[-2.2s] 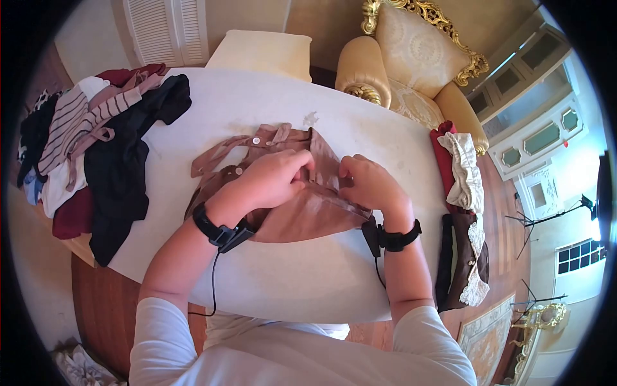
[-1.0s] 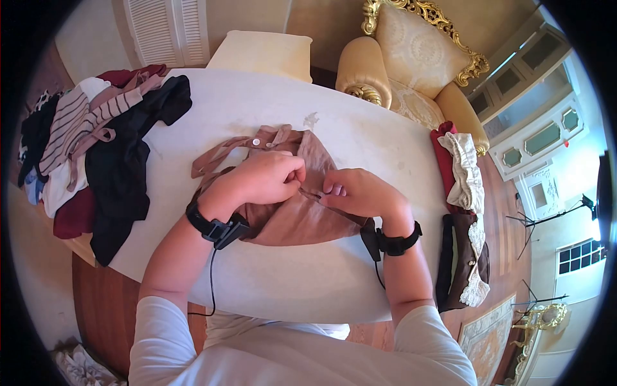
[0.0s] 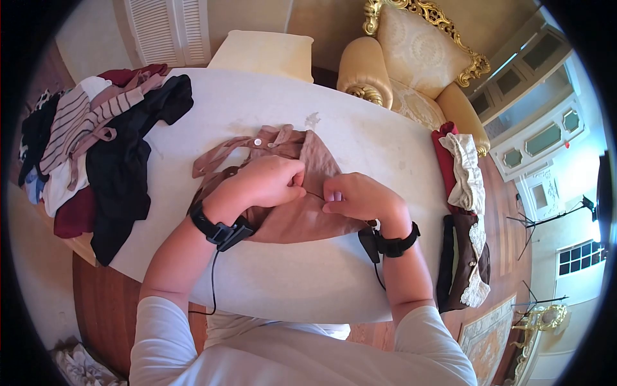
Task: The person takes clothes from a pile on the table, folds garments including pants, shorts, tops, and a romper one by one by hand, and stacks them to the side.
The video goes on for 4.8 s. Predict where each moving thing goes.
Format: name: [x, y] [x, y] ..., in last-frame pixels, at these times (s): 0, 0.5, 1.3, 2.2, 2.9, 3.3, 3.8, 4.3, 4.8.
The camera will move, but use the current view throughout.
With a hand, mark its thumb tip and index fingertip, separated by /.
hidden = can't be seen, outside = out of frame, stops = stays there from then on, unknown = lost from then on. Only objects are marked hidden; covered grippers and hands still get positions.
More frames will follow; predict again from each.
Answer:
dusty pink buttoned suspender shorts: [294, 203] [294, 207] [289, 197] [289, 195] [290, 195] [289, 195] [295, 202] [282, 194] [277, 199]
left hand: [297, 193]/[293, 184] [304, 197]/[301, 186] [296, 190]/[295, 178] [292, 188]/[291, 176] [292, 188]/[291, 177] [292, 188]/[291, 176] [301, 192]/[299, 180] [278, 171]/[285, 165] [280, 182]/[277, 175]
right hand: [329, 210]/[334, 202] [331, 210]/[335, 205] [359, 207]/[361, 185] [365, 187]/[363, 185] [347, 206]/[352, 190] [353, 212]/[357, 184] [364, 197]/[369, 189] [321, 196]/[309, 173] [317, 203]/[300, 187]

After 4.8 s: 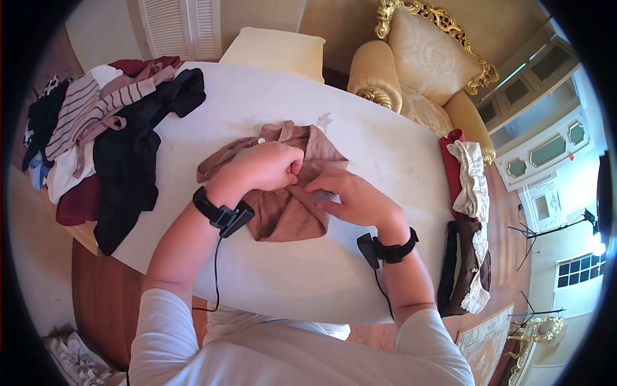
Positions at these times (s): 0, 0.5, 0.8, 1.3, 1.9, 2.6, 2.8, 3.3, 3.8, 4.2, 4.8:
dusty pink buttoned suspender shorts: [287, 196] [288, 194] [294, 210] [297, 213] [297, 213] [326, 214] [319, 214] [299, 207] stops
left hand: [290, 179]/[288, 172] [267, 162]/[255, 157] [292, 175]/[288, 166] [297, 179]/[293, 170] [297, 171]/[296, 163] [315, 238]/[309, 209] [307, 222]/[300, 198] [261, 161]/[247, 149] [332, 163]/[337, 157] [253, 187]/[247, 163] [273, 177]/[274, 168]
right hand: [326, 202]/[310, 185] [325, 218]/[309, 201] [322, 227]/[310, 206] [322, 217]/[317, 206] [311, 194]/[318, 181] [343, 222]/[351, 201] [345, 218]/[352, 195] [345, 184]/[346, 169] [332, 181]/[335, 157] [345, 196]/[344, 183] [341, 194]/[343, 184]

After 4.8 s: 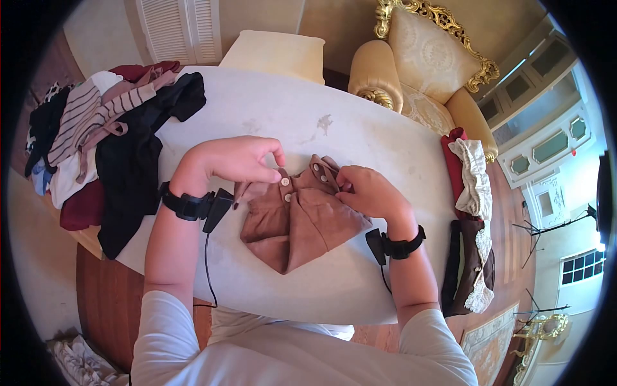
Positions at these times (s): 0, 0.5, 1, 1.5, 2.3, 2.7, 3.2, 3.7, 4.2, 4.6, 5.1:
dusty pink buttoned suspender shorts: [303, 212] [304, 212] [307, 214] [307, 214] [317, 214] [323, 202] [308, 200] [298, 200] [303, 199] stops
left hand: [274, 180]/[275, 171] [288, 202]/[281, 200] [277, 234]/[273, 203] [277, 224]/[276, 197] [305, 230]/[291, 218] [311, 211]/[299, 205] [298, 188]/[302, 195] [271, 178]/[267, 188] [281, 189]/[265, 186] [268, 186]/[260, 183] [274, 189]/[272, 183]
right hand: [342, 195]/[345, 185] [344, 192]/[345, 181] [341, 195]/[343, 186] [347, 193]/[347, 185] [344, 200]/[359, 182] [357, 183]/[365, 176] [320, 185]/[322, 180] [316, 207]/[309, 193] [326, 181]/[322, 170] [319, 177]/[325, 157] [314, 176]/[321, 162]

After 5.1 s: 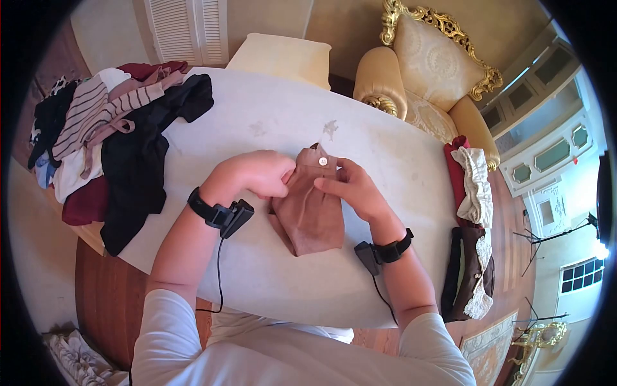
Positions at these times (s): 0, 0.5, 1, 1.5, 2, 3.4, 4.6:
dusty pink buttoned suspender shorts: [308, 203] [329, 187] [337, 182] [338, 186] [335, 194] [313, 139] [317, 149]
left hand: [280, 192]/[277, 186] [308, 166]/[302, 158] [326, 185]/[323, 168] [332, 183]/[335, 173] [332, 184]/[332, 171] [303, 141]/[302, 121] [293, 154]/[304, 132]
right hand: [320, 181]/[326, 167] [345, 162]/[335, 144] [349, 158]/[343, 137] [344, 161]/[345, 143] [340, 167]/[337, 149] [354, 153]/[363, 141] [348, 160]/[342, 156]

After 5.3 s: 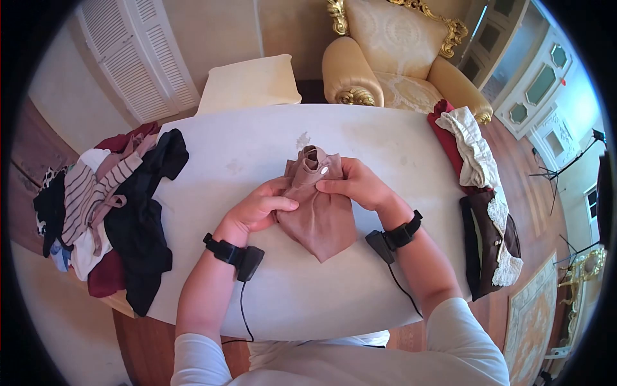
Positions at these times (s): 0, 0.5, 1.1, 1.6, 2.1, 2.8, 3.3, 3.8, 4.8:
dusty pink buttoned suspender shorts: [316, 205] [318, 211] [324, 189] [321, 191] [307, 174] [295, 162] stops
left hand: [295, 203]/[310, 181] [298, 204]/[313, 190] [302, 189]/[311, 181] [303, 191]/[311, 182] [289, 177]/[301, 166] [276, 167]/[284, 153] [275, 165]/[282, 151] stops
right hand: [319, 185]/[313, 173] [319, 175]/[315, 168] [335, 153]/[332, 142] [336, 150]/[322, 146] [319, 182]/[313, 160] [319, 177]/[313, 152] [330, 167]/[318, 152] [333, 165]/[323, 149] [325, 165]/[315, 172]

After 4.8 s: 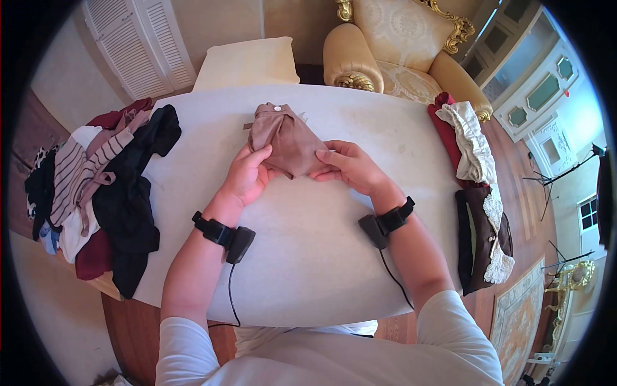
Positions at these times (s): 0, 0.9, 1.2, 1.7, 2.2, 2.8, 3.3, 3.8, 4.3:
dusty pink buttoned suspender shorts: [289, 143] [314, 176] [325, 169] [325, 165] [314, 155] [325, 156] [497, 157] [514, 224] [501, 231]
left hand: [270, 145]/[277, 127] [293, 171]/[308, 159] [287, 155]/[297, 159] [297, 163]/[306, 153] [287, 156]/[295, 141] [288, 153]/[299, 149] [291, 153]/[301, 156] stops
right hand: [323, 145]/[311, 153] [330, 144]/[320, 130] [344, 144]/[340, 128] [340, 145]/[338, 128] [324, 163]/[318, 136] [335, 163]/[335, 133] [504, 164]/[506, 147] [522, 228]/[521, 210] [510, 236]/[508, 219]

